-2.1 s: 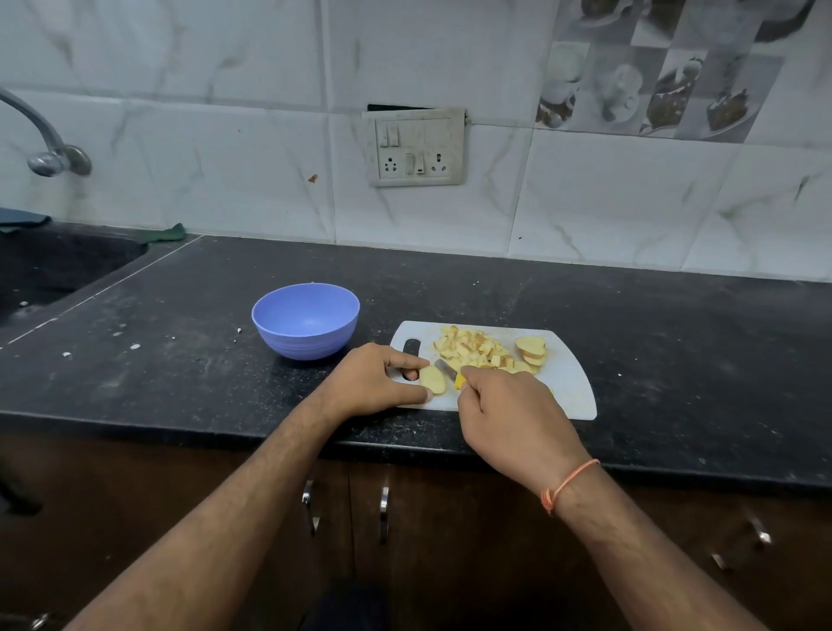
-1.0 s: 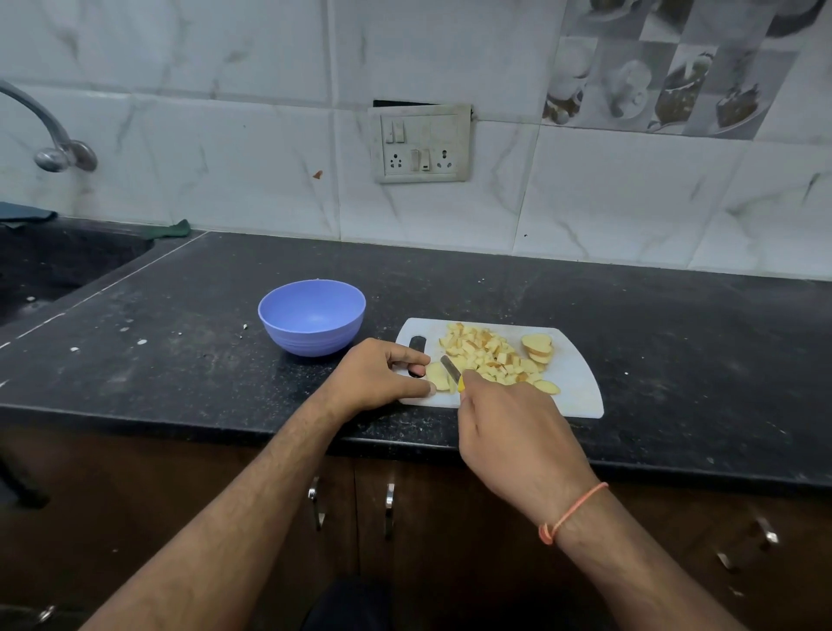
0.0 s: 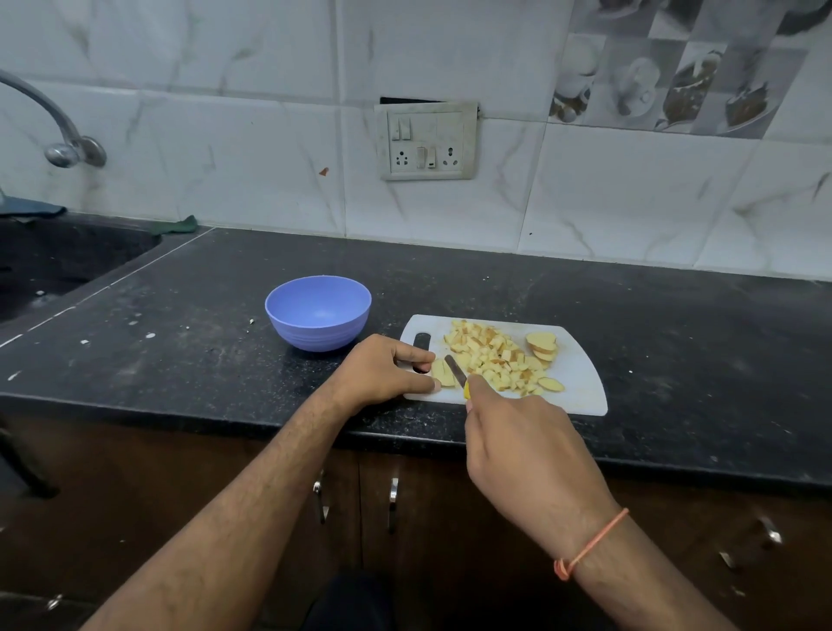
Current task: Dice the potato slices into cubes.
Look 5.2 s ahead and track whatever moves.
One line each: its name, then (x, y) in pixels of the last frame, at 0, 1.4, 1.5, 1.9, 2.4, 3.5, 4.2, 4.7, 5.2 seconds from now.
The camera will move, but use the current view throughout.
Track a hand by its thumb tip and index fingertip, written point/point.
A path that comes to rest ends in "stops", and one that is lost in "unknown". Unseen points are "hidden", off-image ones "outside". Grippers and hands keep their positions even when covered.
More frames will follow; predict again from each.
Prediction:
yellow-handled knife: (464, 384) (517, 400) (520, 400) (512, 403) (490, 399) (473, 405) (452, 385) (480, 414) (459, 386)
left hand: (434, 386)/(434, 358) (461, 371)/(427, 385) (474, 369)/(440, 370) (444, 375)/(455, 364) (442, 381)/(437, 363) (438, 376)/(439, 366) (436, 378)/(436, 371) (436, 378)/(435, 370) (423, 377)/(423, 361)
right hand: (470, 396)/(465, 358) (524, 422)/(517, 374) (529, 426)/(521, 374) (521, 426)/(517, 376) (499, 423)/(494, 376) (486, 446)/(478, 389) (458, 417)/(455, 367) (495, 475)/(488, 418) (466, 413)/(460, 366)

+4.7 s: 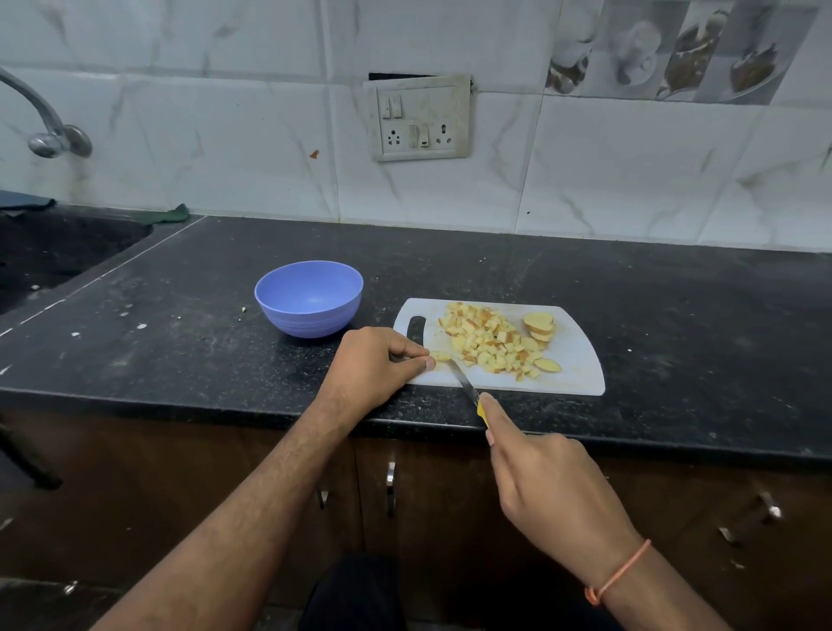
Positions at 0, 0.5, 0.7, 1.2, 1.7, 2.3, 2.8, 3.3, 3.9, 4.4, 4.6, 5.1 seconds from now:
yellow-handled knife: (474, 397) (451, 369) (443, 372) (457, 391) (458, 366) (440, 366) (442, 366) (454, 365) (438, 373) (432, 375) (446, 391) (478, 396)
small potato slice: (438, 356) (427, 359) stops
left hand: (430, 361)/(430, 354) (417, 361)/(417, 344) (416, 364)/(419, 354) (418, 363)/(420, 355) (404, 350)/(412, 335) (404, 354)/(404, 330) (416, 363)/(412, 341) (418, 372)/(413, 348) (419, 358)/(415, 350) (416, 363)/(413, 360) (419, 363)/(412, 356) (420, 362)/(420, 343)
right hand: (489, 457)/(482, 401) (458, 396)/(452, 348) (451, 400)/(446, 352) (472, 438)/(462, 382) (474, 388)/(465, 350) (455, 387)/(447, 348) (454, 388)/(448, 346) (469, 391)/(462, 346) (447, 400)/(445, 351) (455, 420)/(441, 359) (466, 434)/(453, 372) (514, 452)/(493, 394)

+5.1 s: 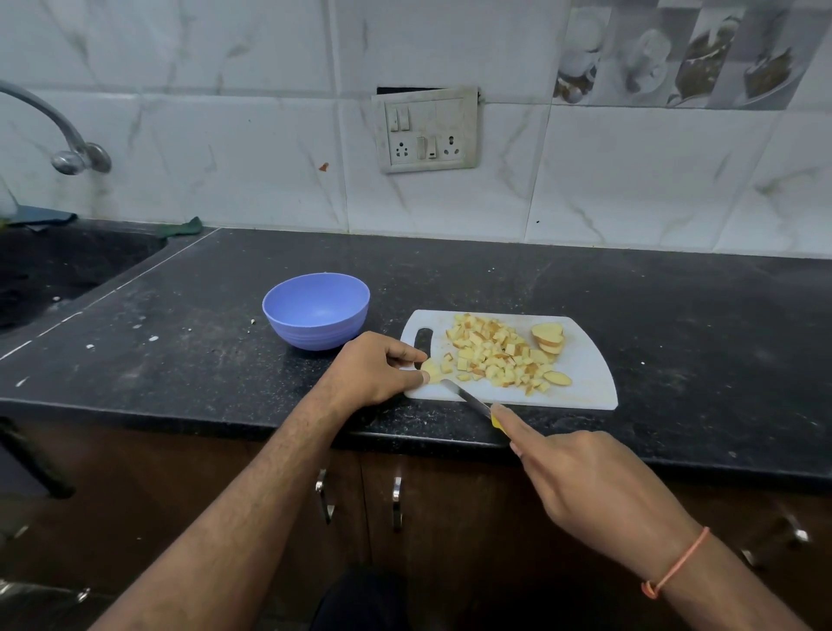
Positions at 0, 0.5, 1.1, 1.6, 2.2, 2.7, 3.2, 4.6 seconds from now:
yellow-handled knife: (485, 411) (545, 303) (542, 315) (545, 315) (544, 315) (545, 314) (544, 316) (552, 311)
small potato slice: (433, 370) (443, 365) (461, 323) hidden hidden hidden hidden hidden
left hand: (426, 376)/(426, 356) (436, 370)/(442, 360) (465, 325)/(461, 325) (464, 303)/(476, 309) (456, 305)/(472, 309) (479, 309)/(480, 303) (469, 362)/(462, 359) (486, 318)/(491, 317)
right hand: (522, 470)/(499, 409) (568, 331)/(558, 297) (565, 335)/(552, 312) (565, 333)/(554, 310) (565, 332)/(554, 310) (567, 333)/(555, 310) (566, 332)/(554, 311) (576, 327)/(562, 306)

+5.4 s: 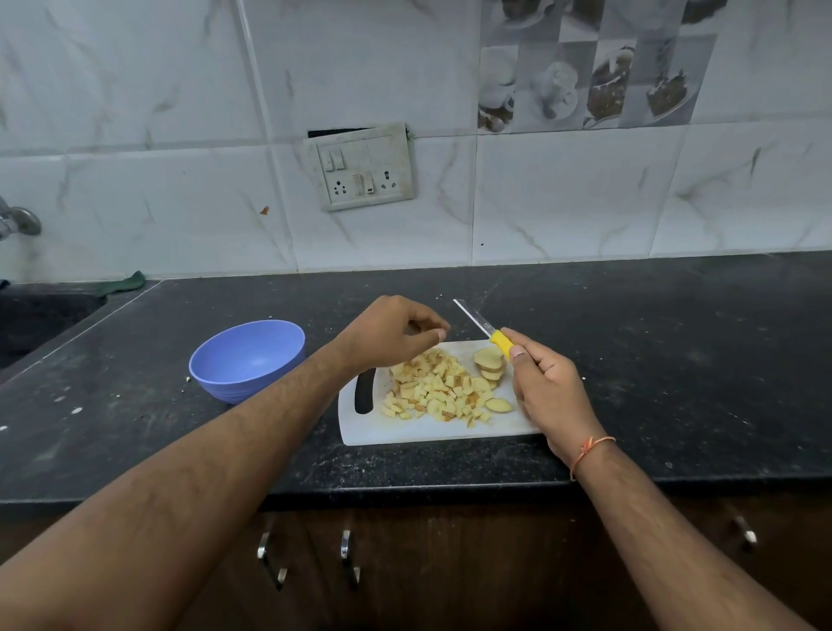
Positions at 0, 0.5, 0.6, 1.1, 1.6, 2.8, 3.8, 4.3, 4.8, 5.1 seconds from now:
yellow-handled knife: (493, 333) (519, 320) (519, 320) (531, 319) (509, 323) (445, 402) (381, 420) (432, 388) (463, 385) (468, 368)
stack of potato slices: (489, 363) (502, 364) (506, 355) (503, 334) (456, 296) (377, 331) (347, 357) (376, 387) (367, 404) (377, 407)
left hand: (443, 332)/(449, 326) (488, 357)/(501, 351) (494, 349)/(499, 347) (486, 335)/(480, 330) (449, 294)/(449, 298) (363, 326)/(376, 338) (334, 353)/(348, 359) (368, 371)/(371, 357) (372, 421)/(367, 370) (384, 423)/(373, 374)
right hand: (516, 351)/(503, 333) (538, 340)/(535, 319) (539, 340)/(535, 319) (548, 339)/(543, 320) (529, 343)/(520, 320) (469, 431)/(453, 381) (398, 449)/(388, 399) (464, 389)/(449, 394) (479, 391)/(455, 394) (482, 383)/(477, 383)

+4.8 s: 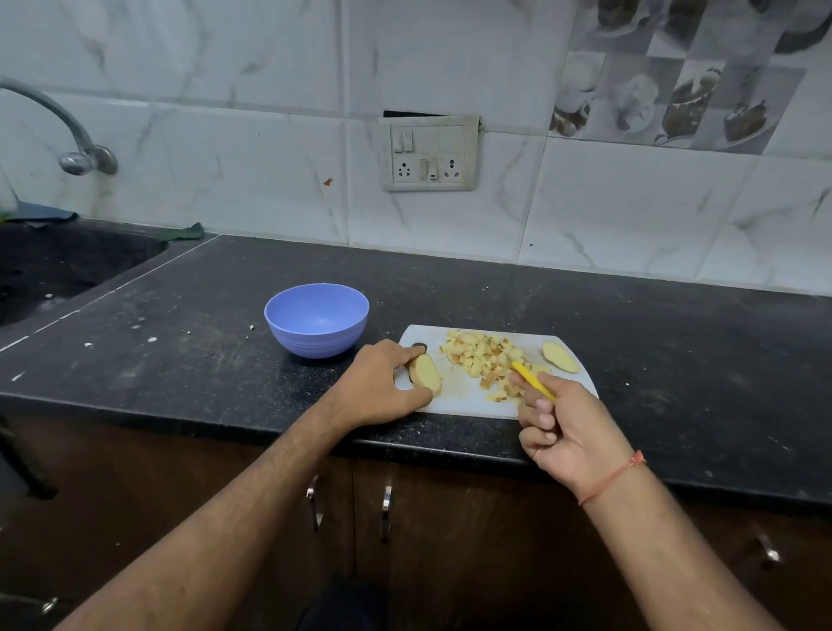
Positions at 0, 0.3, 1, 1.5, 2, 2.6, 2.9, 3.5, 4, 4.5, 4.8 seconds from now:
yellow-handled knife: (520, 370) (528, 354) (461, 375) (444, 374) (460, 411) (441, 374) (437, 383) (450, 391) (431, 378) (446, 417) (485, 402)
left hand: (429, 390)/(424, 344) (438, 394)/(428, 348) (434, 392)/(429, 357) (433, 391)/(426, 358) (436, 394)/(427, 358) (428, 391)/(420, 367) (428, 389)/(421, 366) (424, 388)/(423, 368) (422, 388)/(417, 358) (426, 389)/(419, 364) (436, 388)/(419, 346)
right hand: (535, 377)/(510, 377) (542, 369)/(533, 370) (474, 378)/(467, 368) (452, 398)/(450, 377) (469, 436)/(468, 422) (450, 385)/(449, 384) (447, 413)/(444, 379) (456, 408)/(453, 380) (441, 411)/(440, 365) (460, 455)/(456, 398) (496, 419)/(492, 381)

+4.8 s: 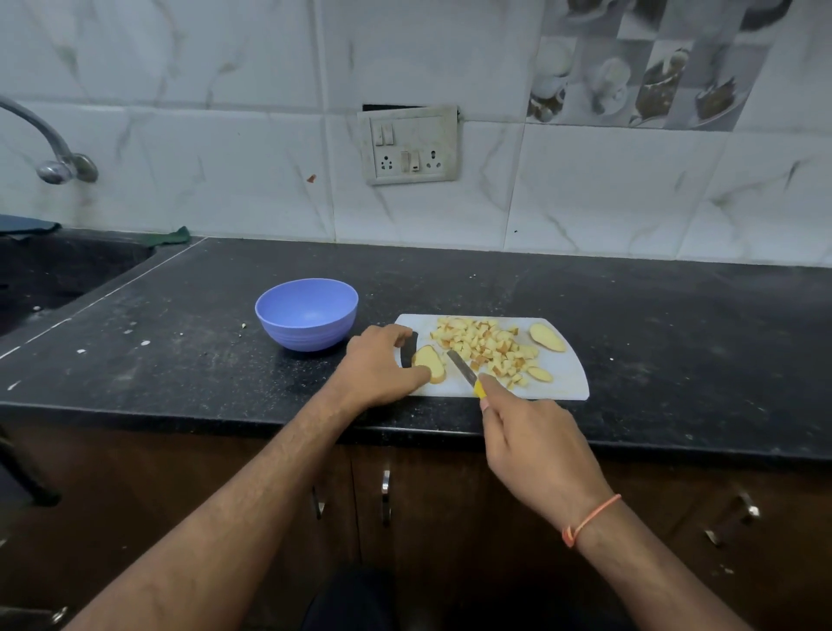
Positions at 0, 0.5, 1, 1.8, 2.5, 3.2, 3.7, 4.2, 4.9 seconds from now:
yellow-handled knife: (473, 381) (478, 376) (462, 370) (463, 380) (449, 395) (430, 367) (433, 369) (434, 396) (422, 376)
left hand: (427, 373)/(409, 334) (443, 368)/(419, 343) (426, 371)/(422, 351) (420, 372)/(416, 347) (419, 371)/(415, 351) (412, 374)/(409, 353) (410, 375)/(406, 356) stops
right hand: (484, 395)/(479, 361) (491, 391)/(484, 357) (470, 385)/(467, 354) (469, 408)/(469, 361) (460, 434)/(458, 378) (439, 400)/(440, 356) (440, 393)/(442, 352) (445, 432)/(444, 380) (433, 411)/(431, 363)

